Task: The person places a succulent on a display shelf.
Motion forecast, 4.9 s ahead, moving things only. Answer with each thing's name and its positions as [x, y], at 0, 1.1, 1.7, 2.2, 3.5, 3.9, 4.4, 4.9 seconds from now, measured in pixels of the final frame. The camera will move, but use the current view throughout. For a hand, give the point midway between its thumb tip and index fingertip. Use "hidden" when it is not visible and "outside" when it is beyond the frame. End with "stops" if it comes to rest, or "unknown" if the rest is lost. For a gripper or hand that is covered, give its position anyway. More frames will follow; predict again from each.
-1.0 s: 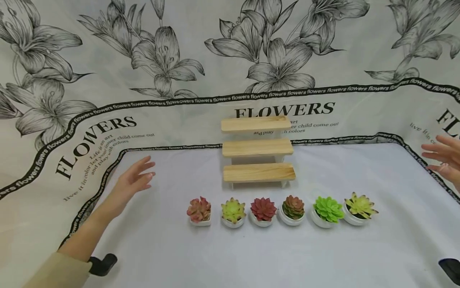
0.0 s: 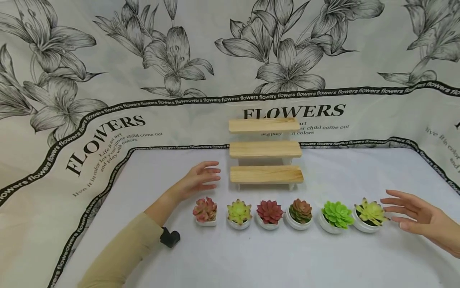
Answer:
yellow-green succulent in a round white pot: [369, 215] [369, 215] [367, 212] [367, 214] [378, 202] [377, 183] [369, 164] [353, 145]
left hand: [224, 168] [240, 168] stops
right hand: [394, 203] [376, 208] [373, 209] [371, 211] [386, 197] [385, 180] [376, 162] [361, 146]

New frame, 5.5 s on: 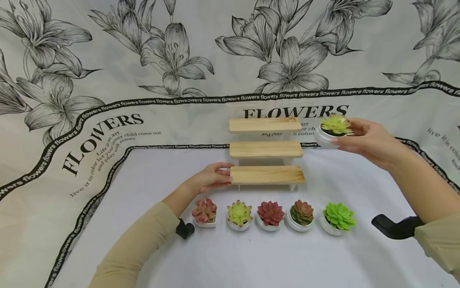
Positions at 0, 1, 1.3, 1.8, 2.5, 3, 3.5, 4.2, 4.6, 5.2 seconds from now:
yellow-green succulent in a round white pot: [333, 130] [286, 111] [274, 112] [253, 114] [246, 115] stops
right hand: [341, 129] [294, 110] [283, 111] [262, 113] [254, 114] [254, 114] [257, 114] [268, 119] [278, 133] [306, 153]

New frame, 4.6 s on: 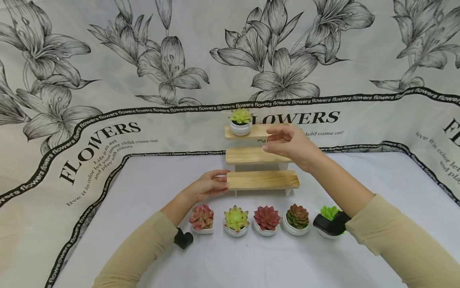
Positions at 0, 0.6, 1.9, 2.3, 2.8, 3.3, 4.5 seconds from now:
right hand: [272, 139] [299, 159] [343, 199] [349, 205] [349, 211] [346, 217] [336, 223]

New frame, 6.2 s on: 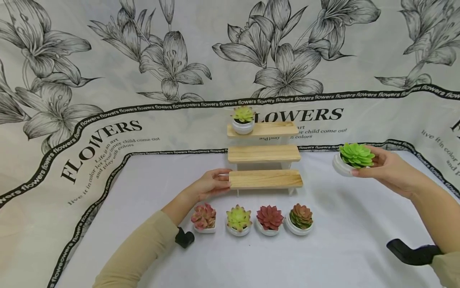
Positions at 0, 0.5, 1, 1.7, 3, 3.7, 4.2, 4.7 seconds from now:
bright green succulent in a round white pot: [354, 159] [346, 138] [317, 127] [295, 120] [279, 118] stops
right hand: [357, 162] [349, 138] [321, 127] [299, 121] [284, 117] [294, 120] [306, 127] [312, 149]

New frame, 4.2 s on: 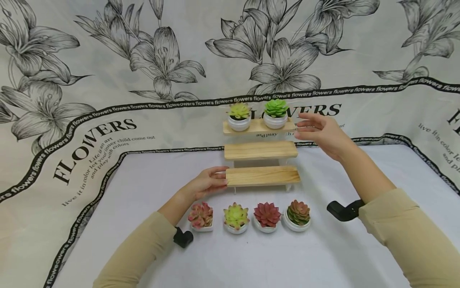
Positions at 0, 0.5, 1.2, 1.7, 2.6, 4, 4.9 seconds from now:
right hand: [303, 124] [309, 146] [314, 177] [314, 192] [307, 212] [303, 215] [305, 209]

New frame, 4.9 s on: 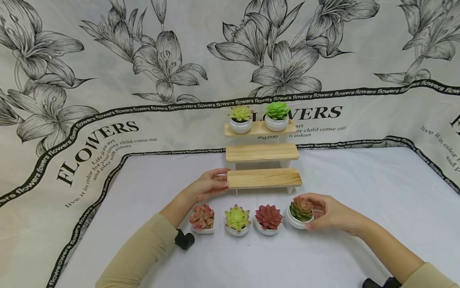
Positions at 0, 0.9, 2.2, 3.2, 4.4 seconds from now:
brown-green succulent in a round white pot: [300, 212] [301, 186] [265, 148] [243, 147] [244, 146]
right hand: [307, 211] [308, 185] [271, 147] [250, 148] [264, 148]

